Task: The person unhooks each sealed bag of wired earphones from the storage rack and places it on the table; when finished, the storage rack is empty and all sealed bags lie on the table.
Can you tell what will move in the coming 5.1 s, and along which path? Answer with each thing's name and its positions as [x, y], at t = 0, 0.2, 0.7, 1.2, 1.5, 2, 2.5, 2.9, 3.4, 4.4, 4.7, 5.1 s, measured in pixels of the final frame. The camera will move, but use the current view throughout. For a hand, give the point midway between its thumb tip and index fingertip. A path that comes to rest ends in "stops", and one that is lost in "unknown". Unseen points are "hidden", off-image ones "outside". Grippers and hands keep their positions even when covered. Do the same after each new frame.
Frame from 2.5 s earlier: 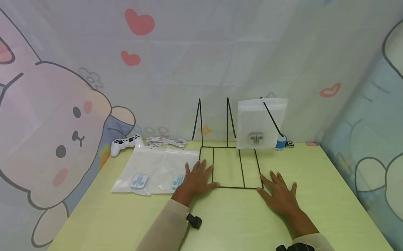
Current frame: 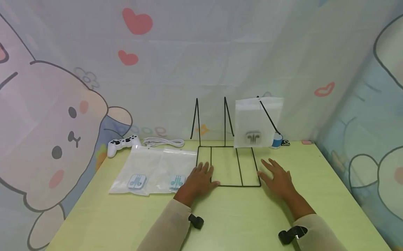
right hand: [255, 163] [256, 159] [262, 143] [268, 131] [267, 129] [264, 131] [265, 132] [263, 134] [263, 135] [255, 135] stops

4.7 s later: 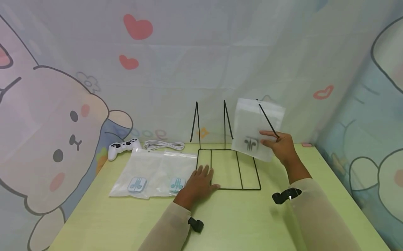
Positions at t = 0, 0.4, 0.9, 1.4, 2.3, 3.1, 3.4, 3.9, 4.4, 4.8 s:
sealed bag of black earphones: [257, 130] [258, 131] [259, 134] [259, 136] [263, 142] [269, 149] [272, 151] [276, 151] [280, 155] [282, 157]
right hand: [255, 137] [257, 138] [259, 139] [260, 142] [263, 147] [269, 153] [272, 154] [277, 154] [282, 157] [285, 160]

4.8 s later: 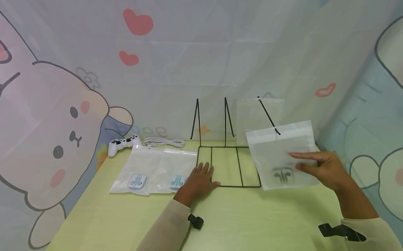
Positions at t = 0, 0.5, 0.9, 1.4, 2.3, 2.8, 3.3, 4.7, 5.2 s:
sealed bag of black earphones: [283, 156] [282, 160] [283, 161] [280, 164] [289, 173] [289, 177] [288, 178] [282, 173] [282, 171]
right hand: [286, 159] [285, 163] [283, 167] [282, 169] [289, 167] [289, 172] [285, 172] [281, 165] [283, 164]

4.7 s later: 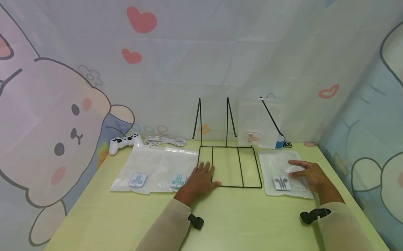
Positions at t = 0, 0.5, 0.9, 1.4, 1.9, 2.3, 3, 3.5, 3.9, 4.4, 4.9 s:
sealed bag of pink earphones: [260, 123] [260, 123] [260, 123] [260, 123] [260, 123] [260, 123] [259, 124] [260, 124] [261, 126] [263, 133] [266, 140]
right hand: [282, 166] [284, 165] [285, 164] [282, 157] [277, 146] [271, 139] [260, 135] [259, 133] [260, 134] [263, 138] [266, 145]

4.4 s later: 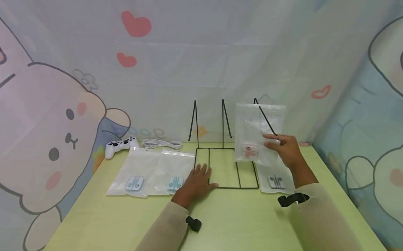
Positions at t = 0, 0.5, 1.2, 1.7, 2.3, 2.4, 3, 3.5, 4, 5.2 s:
sealed bag of pink earphones: [259, 135] [262, 141] [267, 149] [269, 154] [272, 160] [273, 161] [275, 162] [274, 164] [270, 166] [292, 167]
right hand: [259, 139] [262, 146] [266, 154] [270, 158] [272, 164] [273, 165] [275, 168] [273, 168] [270, 168] [289, 163]

